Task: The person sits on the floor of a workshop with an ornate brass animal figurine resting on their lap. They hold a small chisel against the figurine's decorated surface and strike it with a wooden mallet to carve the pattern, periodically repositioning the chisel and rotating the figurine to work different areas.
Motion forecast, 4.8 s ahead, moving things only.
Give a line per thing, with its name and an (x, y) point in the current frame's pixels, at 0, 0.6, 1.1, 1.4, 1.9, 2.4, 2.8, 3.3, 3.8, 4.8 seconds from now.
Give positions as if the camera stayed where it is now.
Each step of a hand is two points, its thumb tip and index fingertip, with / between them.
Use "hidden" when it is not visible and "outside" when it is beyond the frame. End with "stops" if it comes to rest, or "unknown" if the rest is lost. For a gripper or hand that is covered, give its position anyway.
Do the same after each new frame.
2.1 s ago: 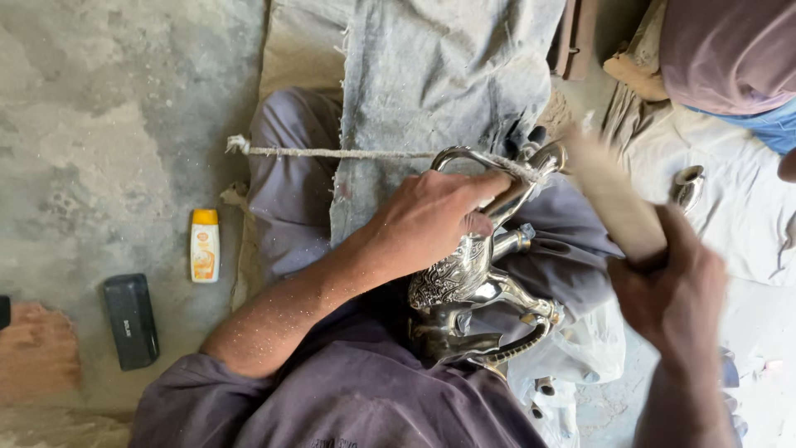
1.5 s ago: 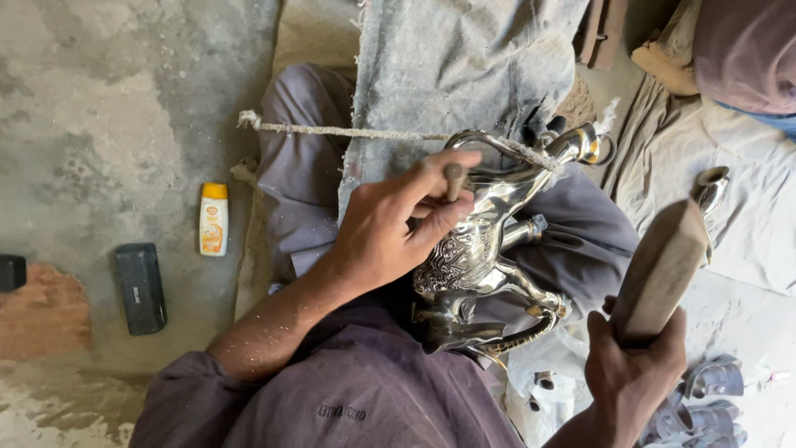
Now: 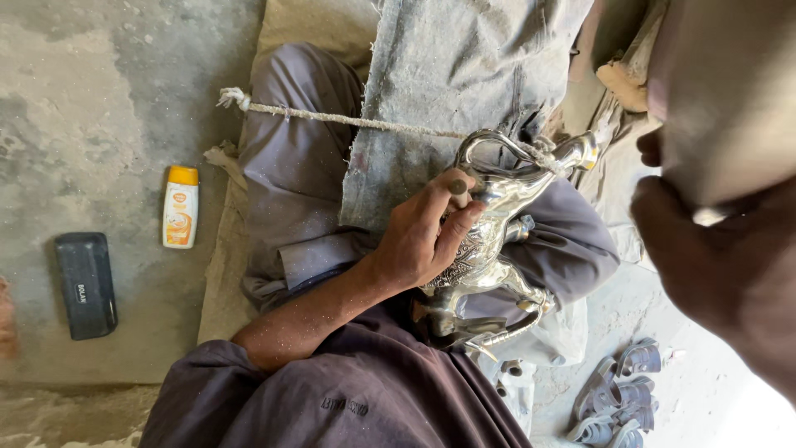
wooden mallet: (728, 106) (562, 156) (563, 159) (562, 162) (552, 173) (553, 207) (641, 247) (694, 243) (566, 199) (537, 196)
small chisel: (459, 192) (456, 195) (454, 199) hidden hidden hidden (400, 154) (514, 192) (506, 201) hidden
ornate brass animal figurine: (479, 249) (479, 249) (479, 249) (479, 249) (479, 249) (479, 249) (479, 249) (487, 256) (469, 263) (469, 263)
left hand: (475, 210)/(468, 189) (476, 209)/(468, 191) (473, 204)/(469, 177) (472, 205)/(469, 180) (474, 207)/(464, 198) (458, 205)/(459, 182) (429, 181)/(409, 144) (511, 218)/(525, 179) (510, 215)/(511, 187) (488, 223)/(479, 206)
right hand: (649, 156)/(632, 106) (671, 141)/(633, 114) (681, 139)/(658, 124) (671, 142)/(648, 114) (668, 204)/(657, 134) (660, 268)/(646, 208) (576, 290)/(593, 296) (629, 298)/(691, 284) (622, 245)/(636, 227) (613, 239)/(636, 223)

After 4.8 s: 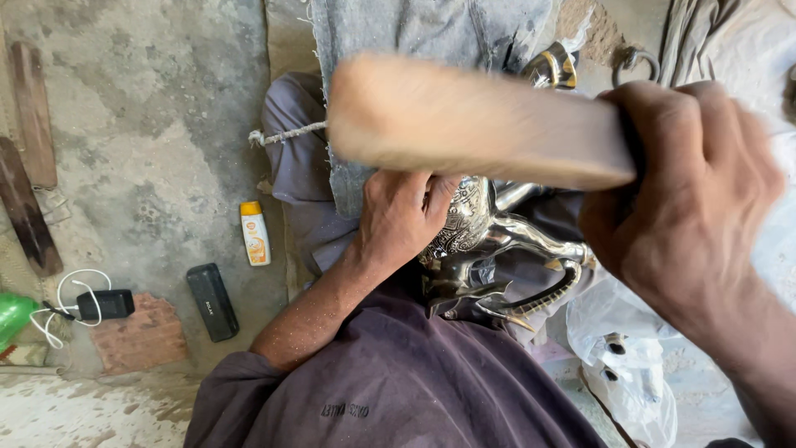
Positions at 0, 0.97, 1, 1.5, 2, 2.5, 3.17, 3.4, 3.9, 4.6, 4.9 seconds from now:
wooden mallet: (498, 124) (410, 174) (422, 152) (433, 152) (503, 160) (735, 118) (715, 143) (653, 95) (626, 100) (503, 115) (645, 77)
small chisel: hidden hidden hidden hidden hidden (469, 145) (452, 151) (456, 143) (408, 147) (434, 161) (447, 136)
left hand: (461, 172)/(448, 157) (444, 191)/(432, 182) (445, 190)/(432, 180) (450, 191)/(442, 181) (432, 170)/(416, 145) (466, 177)/(474, 128) (453, 178)/(447, 135) (455, 174)/(450, 127) (435, 168)/(419, 144) (447, 174)/(433, 150) (458, 163)/(448, 125)
right hand: (616, 146)/(634, 114) (540, 146)/(568, 120) (539, 146)/(572, 125) (549, 143)/(568, 120) (592, 172)/(620, 139) (683, 211)/(718, 136) (654, 171)/(674, 137) (671, 175)/(697, 89) (721, 165)/(713, 78) (643, 121)/(590, 57) (712, 145)/(701, 93)

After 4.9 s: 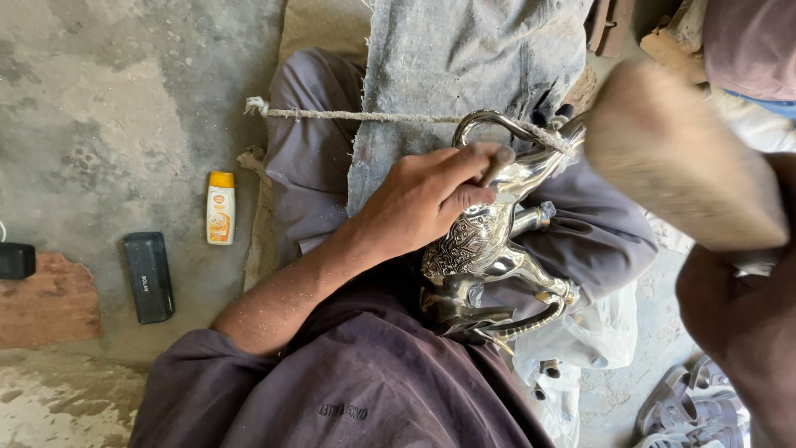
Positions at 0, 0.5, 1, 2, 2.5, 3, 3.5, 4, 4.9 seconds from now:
wooden mallet: (684, 162) (629, 184) (737, 138) (553, 158) (734, 196) (644, 293) (669, 214) (599, 239) (548, 277)
small chisel: (495, 164) (512, 177) (467, 175) (413, 150) (386, 137) (525, 167) (526, 188) (552, 158) (543, 222)
ornate brass animal figurine: (475, 236) (475, 236) (475, 236) (475, 236) (475, 236) (479, 230) (458, 229) (447, 234) (447, 234)
left hand: (496, 192)/(501, 155) (493, 206)/(516, 168) (481, 208)/(475, 172) (479, 205)/(468, 191) (416, 159)/(396, 141) (517, 201)/(536, 151) (510, 211)/(538, 172) (539, 198)/(569, 158) (512, 230)/(558, 214)
right hand: (723, 231)/(731, 189) (719, 228)/(723, 178) (674, 225)/(709, 201) (673, 189)/(655, 139) (684, 272)/(721, 280) (586, 319)/(585, 312) (565, 290)/(609, 272) (549, 307)/(591, 296) (509, 334)/(544, 318)

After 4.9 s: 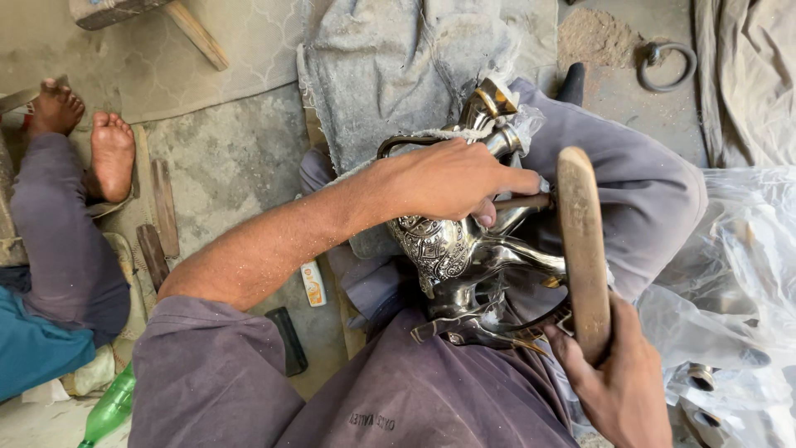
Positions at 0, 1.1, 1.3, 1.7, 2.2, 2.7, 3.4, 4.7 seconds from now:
wooden mallet: (583, 255) (617, 243) (614, 242) (617, 233) (666, 204) (600, 218) (648, 177) (623, 145)
small chisel: (522, 202) (507, 192) (506, 194) (503, 189) (498, 187) (494, 189) (479, 172) (454, 169)
left hand: (493, 221)/(534, 188) (484, 211)/(516, 182) (486, 212)/(518, 182) (481, 211)/(511, 178) (476, 209)/(503, 179) (470, 208)/(500, 181) (465, 202)/(472, 160) (451, 201)/(450, 165)
right hand: (550, 329)/(602, 303) (581, 323)/(622, 296) (592, 326)/(625, 292) (608, 309)/(637, 270) (618, 291)/(653, 248) (625, 285)/(660, 243) (633, 262)/(660, 213) (641, 245)/(655, 193)

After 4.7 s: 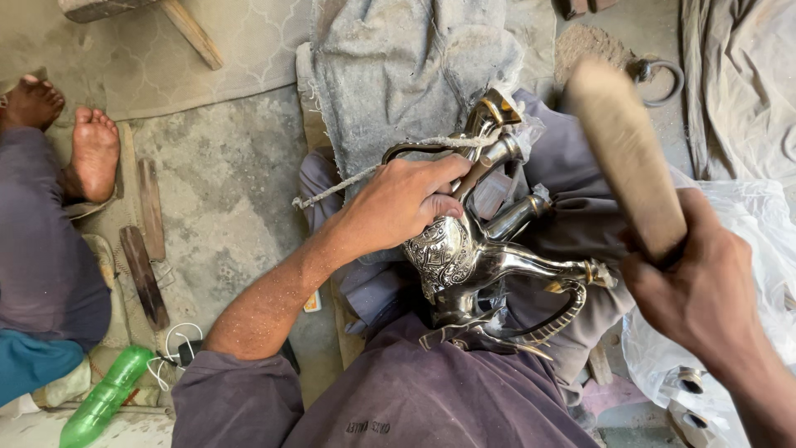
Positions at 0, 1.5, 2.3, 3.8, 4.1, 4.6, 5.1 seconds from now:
wooden mallet: (628, 162) (660, 148) (624, 202) (702, 298) (696, 289) (686, 309) (669, 286)
small chisel: (470, 179) (468, 179) (471, 190) (489, 243) (492, 247) (493, 254) (509, 257)
left hand: (466, 210)/(467, 175) (465, 214)/(472, 166) (463, 222)/(467, 183) (458, 227)/(495, 223) (461, 231)/(486, 234) (470, 238)/(481, 236) (474, 222)/(492, 218)
right hand: (645, 256)/(657, 208) (655, 253)/(672, 209) (646, 267)/(669, 230) (609, 306)/(643, 290) (635, 321)/(655, 307) (643, 331)/(673, 315) (660, 321)/(686, 312)

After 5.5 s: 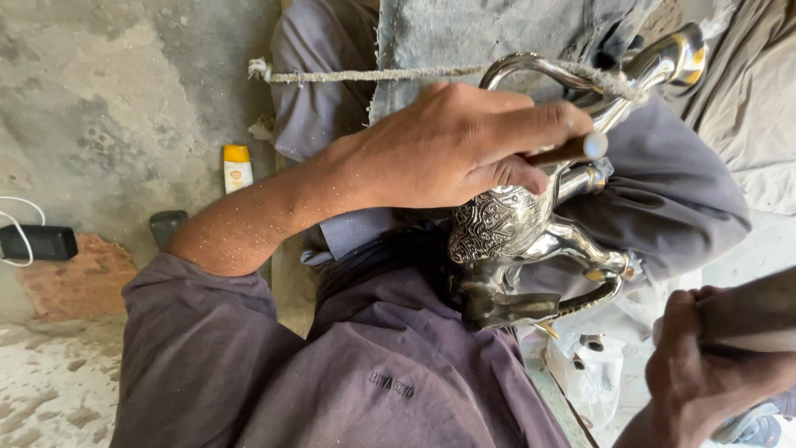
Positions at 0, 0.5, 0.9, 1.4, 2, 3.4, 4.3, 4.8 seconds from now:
wooden mallet: (746, 317) (762, 204) (753, 168) outside (753, 105) (657, 117) (411, 317) (398, 265)
small chisel: (567, 152) (589, 171) (574, 166) (542, 133) hidden (497, 143) (450, 180) hidden
left hand: (550, 191)/(593, 132) (547, 160)/(596, 154) (544, 156)/(601, 147) (542, 173)/(553, 118) (541, 170)/(529, 125) (514, 154)/(500, 121) (501, 144)/(488, 132) (501, 180)/(477, 153)
right hand: (681, 308)/(742, 289) (788, 240)/outside outside outside outside outside (600, 169)/(607, 132) (547, 192)/(601, 180)

